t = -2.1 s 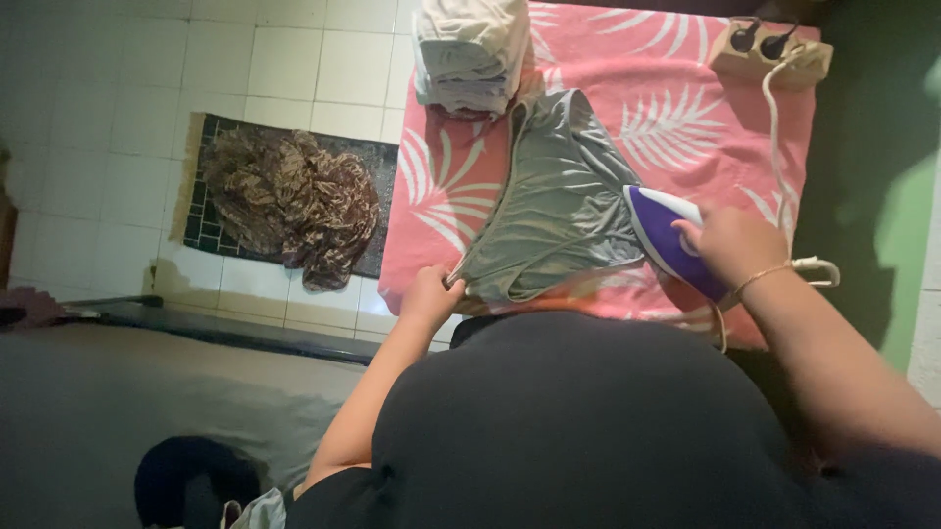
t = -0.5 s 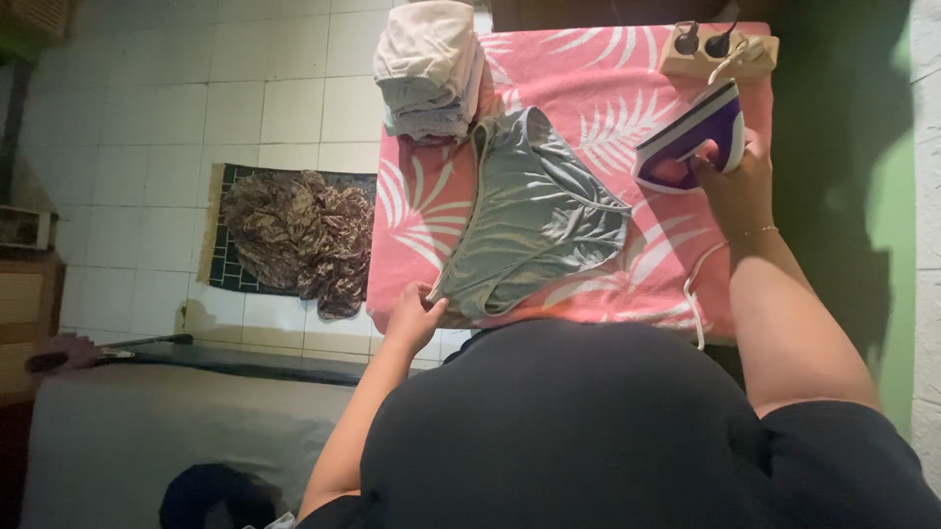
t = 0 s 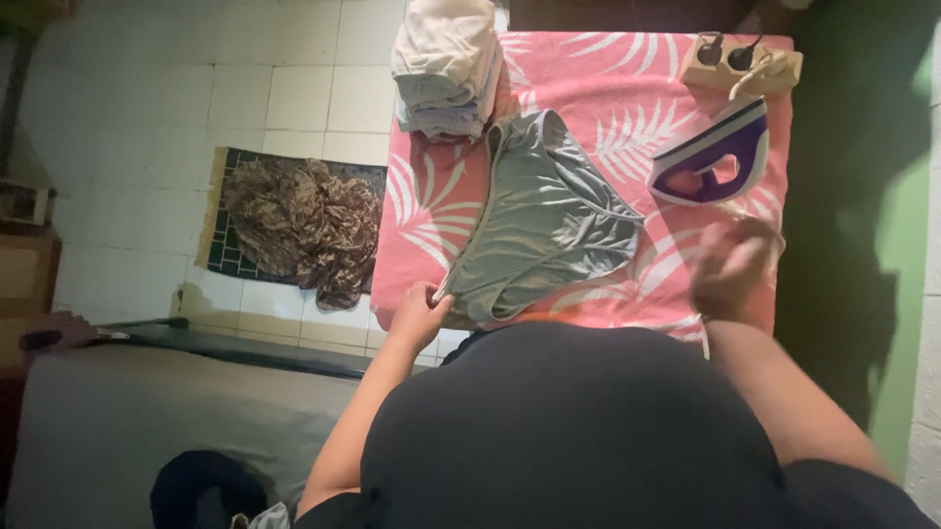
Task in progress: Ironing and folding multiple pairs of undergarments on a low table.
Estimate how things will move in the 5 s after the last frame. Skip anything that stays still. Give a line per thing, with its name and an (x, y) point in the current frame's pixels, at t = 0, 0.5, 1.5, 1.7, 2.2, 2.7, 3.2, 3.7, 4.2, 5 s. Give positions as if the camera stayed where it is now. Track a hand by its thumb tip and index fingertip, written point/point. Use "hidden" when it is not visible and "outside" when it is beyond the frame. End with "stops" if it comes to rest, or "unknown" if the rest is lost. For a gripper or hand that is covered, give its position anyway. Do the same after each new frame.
grey-green underwear: (541, 223) (526, 227) (509, 246) (487, 250) (479, 237) (500, 231) (496, 226) (521, 221) (518, 199) (510, 205)
left hand: (450, 299)/(434, 291) (457, 302)/(446, 311) (463, 323)/(451, 326) (458, 318)/(454, 319) (492, 239)/(513, 214) (497, 220)/(508, 191) (465, 308)/(469, 266) (509, 230)/(507, 221) (504, 199)/(476, 179) (501, 240)/(460, 173)
right hand: (727, 225)/(748, 229) (593, 226)/(601, 223) (568, 165)/(569, 159) (556, 191)/(555, 187) (524, 266)/(527, 250) (560, 242)/(556, 201) (538, 300)/(518, 266) (538, 302)/(547, 283) (567, 186)/(564, 170) (573, 257)/(584, 203)

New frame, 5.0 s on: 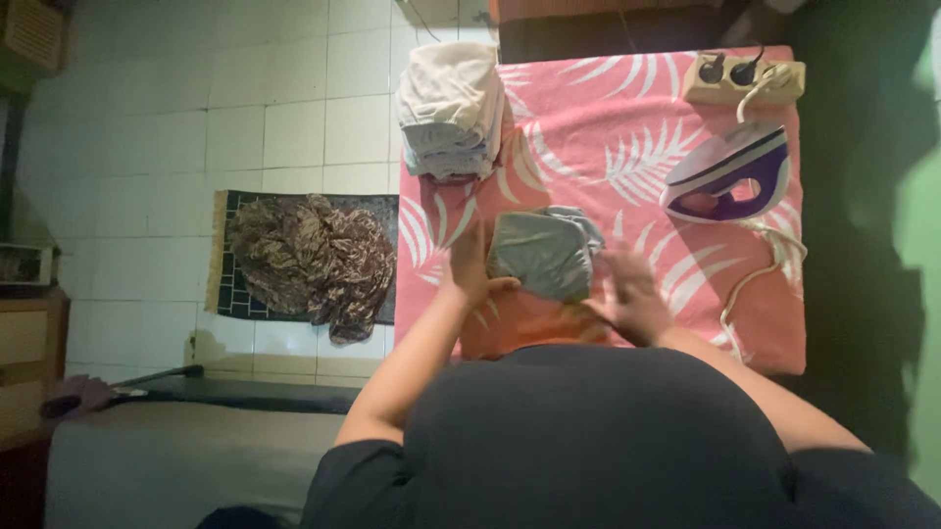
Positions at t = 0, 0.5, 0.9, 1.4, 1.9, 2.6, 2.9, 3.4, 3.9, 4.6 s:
purple and white iron: (731, 178) (703, 187) (549, 254) (542, 259) (533, 268) (624, 233) (662, 213) (572, 266) (575, 238) (567, 249)
grey-green underwear: (544, 253) (524, 269) (524, 269) (524, 269) (524, 269) (544, 247) (527, 202) (550, 254) stops
left hand: (516, 286)/(478, 219) (491, 277)/(494, 277) (468, 260)/(474, 268) (454, 264)/(464, 272) (449, 263)/(458, 274) (528, 230)/(522, 222) (532, 236)/(537, 226) (502, 299)/(497, 292) (494, 298)/(493, 294) (485, 287)/(484, 285)
right hand: (587, 306)/(599, 254) (717, 188)/(726, 191) (562, 240)/(584, 224) (553, 234)/(579, 229) (556, 264)/(581, 252) (666, 189)/(685, 201) (714, 174)/(733, 191) (574, 254)/(603, 246) (578, 200)/(605, 197) (567, 227)/(593, 219)

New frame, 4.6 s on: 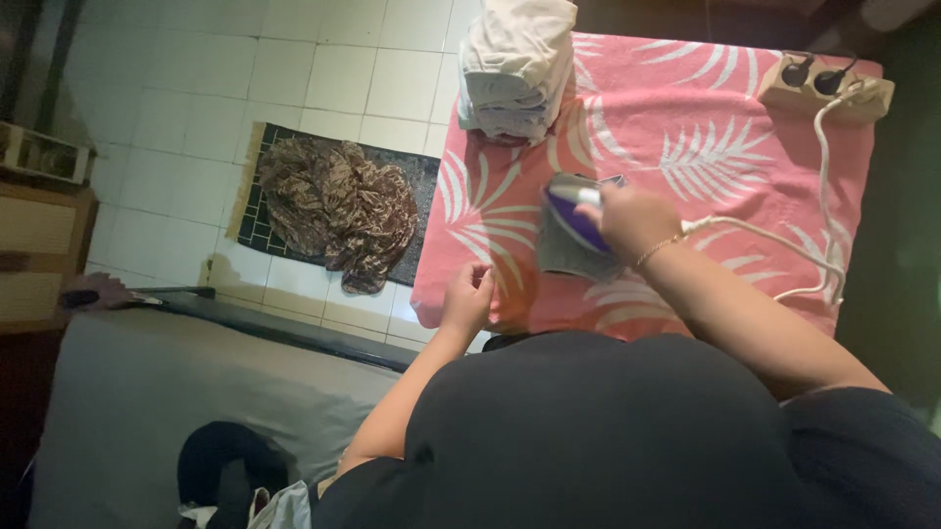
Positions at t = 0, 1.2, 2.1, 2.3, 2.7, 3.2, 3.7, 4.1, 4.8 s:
purple and white iron: (591, 215) (722, 140) (750, 122) (694, 119) stops
grey-green underwear: (570, 240) (510, 217) (500, 231) (505, 216) (480, 249) (444, 34) (463, 43) (458, 43) (455, 44)
left hand: (492, 272)/(490, 270) (476, 240)/(490, 234) (465, 240)/(484, 227) (474, 222)/(492, 214) (454, 241)/(473, 235) (406, 59)/(422, 43) (448, 74)/(459, 64) (414, 67)/(396, 51) (488, 92)/(469, 55)
right hand: (579, 211)/(606, 204) (698, 177)/(717, 157) (725, 175)/(785, 151) (744, 202)/(804, 180) (687, 264)/(727, 242) (691, 290)/(716, 269) (705, 276)/(727, 259) (698, 278)/(721, 255) (679, 272)/(687, 261)

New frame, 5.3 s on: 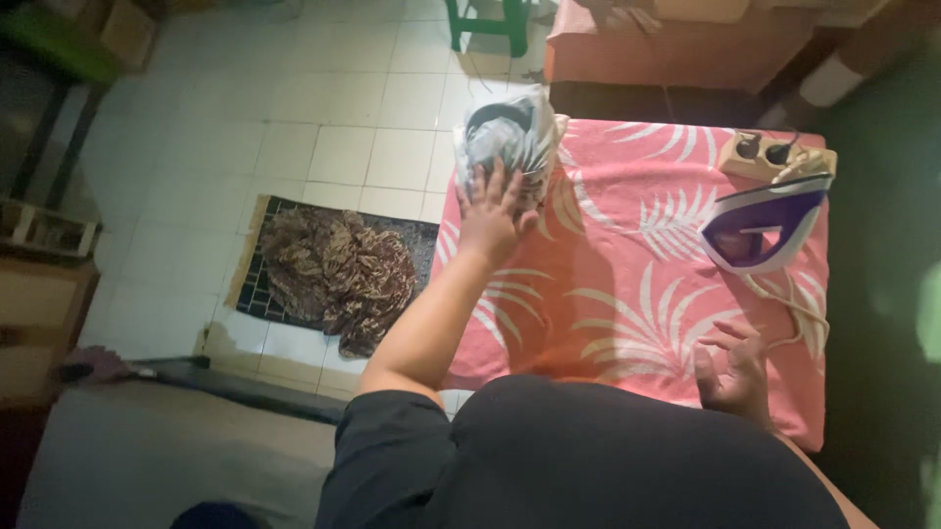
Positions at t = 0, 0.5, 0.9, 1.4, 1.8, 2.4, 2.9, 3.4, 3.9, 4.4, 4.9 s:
peach underwear: outside outside outside outside outside outside outside (350, 455) (497, 452) (589, 439) (667, 414)
left hand: (533, 212)/(518, 171) (450, 407)/(436, 372) (366, 495)/(346, 467) outside outside outside outside outside (342, 483)/(353, 470) (560, 459)/(556, 439) (563, 449)/(567, 438)
right hand: (698, 353)/(706, 339) (610, 412)/(612, 399) (517, 457)/(515, 441) (381, 518)/(365, 504) outside/(347, 518) (354, 527)/(340, 513) (329, 513)/(309, 505) outside/(286, 505) (559, 508)/(558, 492) (689, 525)/(679, 505) (919, 484)/(922, 460)

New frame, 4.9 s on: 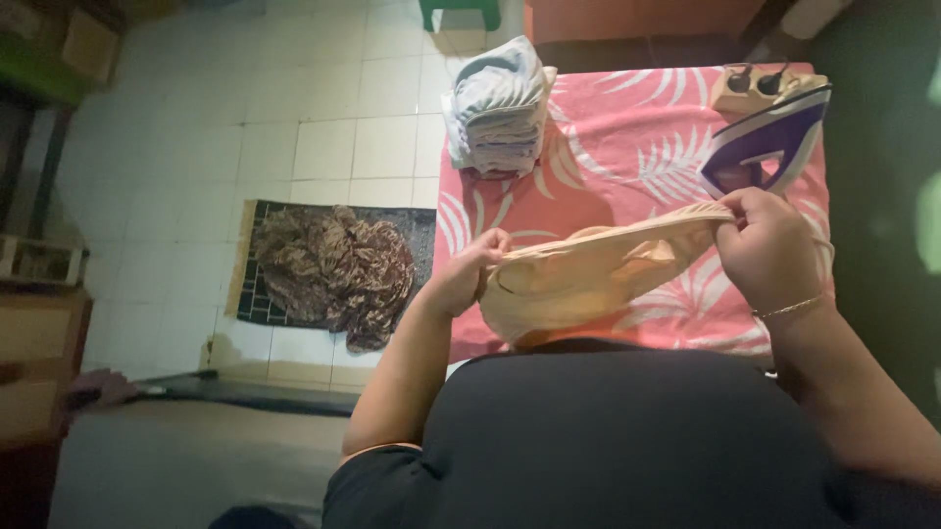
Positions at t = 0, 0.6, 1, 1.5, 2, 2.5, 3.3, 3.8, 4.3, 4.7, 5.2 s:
peach underwear: (595, 276) (609, 259) (627, 280) (615, 247) (594, 269) (655, 198) (636, 213) (637, 195) (598, 230) (633, 116) (620, 225)
left hand: (500, 257)/(503, 252) (489, 186)/(492, 187) (619, 256)/(629, 238) (524, 192)/(521, 183) (458, 152)/(480, 150) (498, 249)/(499, 236) (511, 161)/(500, 151) (493, 142)/(490, 132) (478, 145)/(473, 144) (479, 108)/(470, 107) (509, 285)/(511, 277)
right hand: (722, 219)/(724, 205) (700, 234)/(695, 250) (633, 248)/(613, 259) (700, 219)/(672, 220) (712, 293)/(649, 298) (749, 238)/(767, 189) (815, 203)/(830, 222) (850, 181)/(858, 199) (743, 189)/(752, 175) (775, 139)/(821, 88) (707, 311)/(713, 285)

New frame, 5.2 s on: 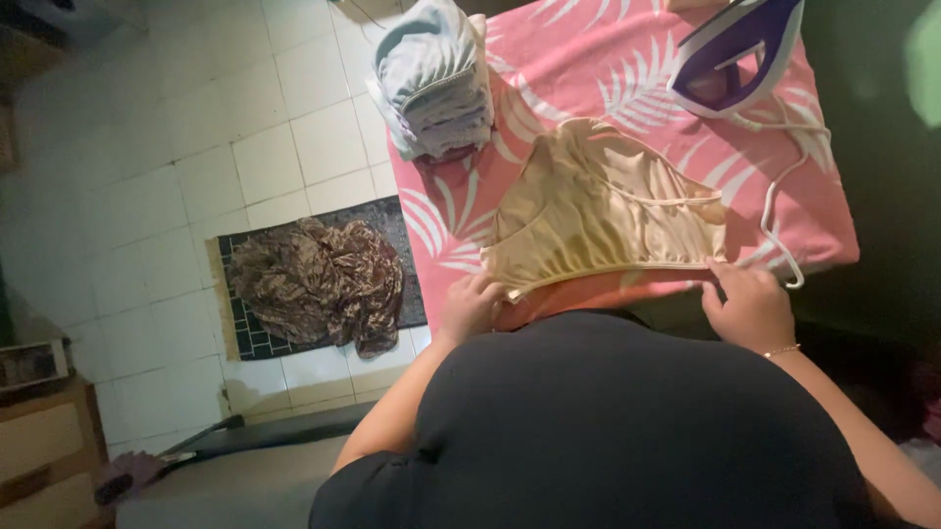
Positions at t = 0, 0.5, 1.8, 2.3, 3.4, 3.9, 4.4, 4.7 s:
purple and white iron: (735, 56) (735, 56) (735, 56) (735, 56) (555, 293) (555, 290) (585, 245) (582, 247)
peach underwear: (603, 213) (586, 226) (595, 231) (597, 235) (595, 226) (600, 228) (575, 248) (569, 247)
left hand: (502, 302)/(501, 294) (481, 271)/(470, 254) (487, 276)/(478, 266) (499, 305)/(483, 306) (487, 291)/(481, 300) (488, 293)/(481, 306) stops
right hand: (706, 292)/(707, 265) (635, 221)/(643, 216) (679, 232)/(692, 232) (702, 237)/(712, 242) (572, 286)/(598, 269) (566, 281)/(590, 268) (602, 217)/(635, 215) (603, 230)/(633, 225)

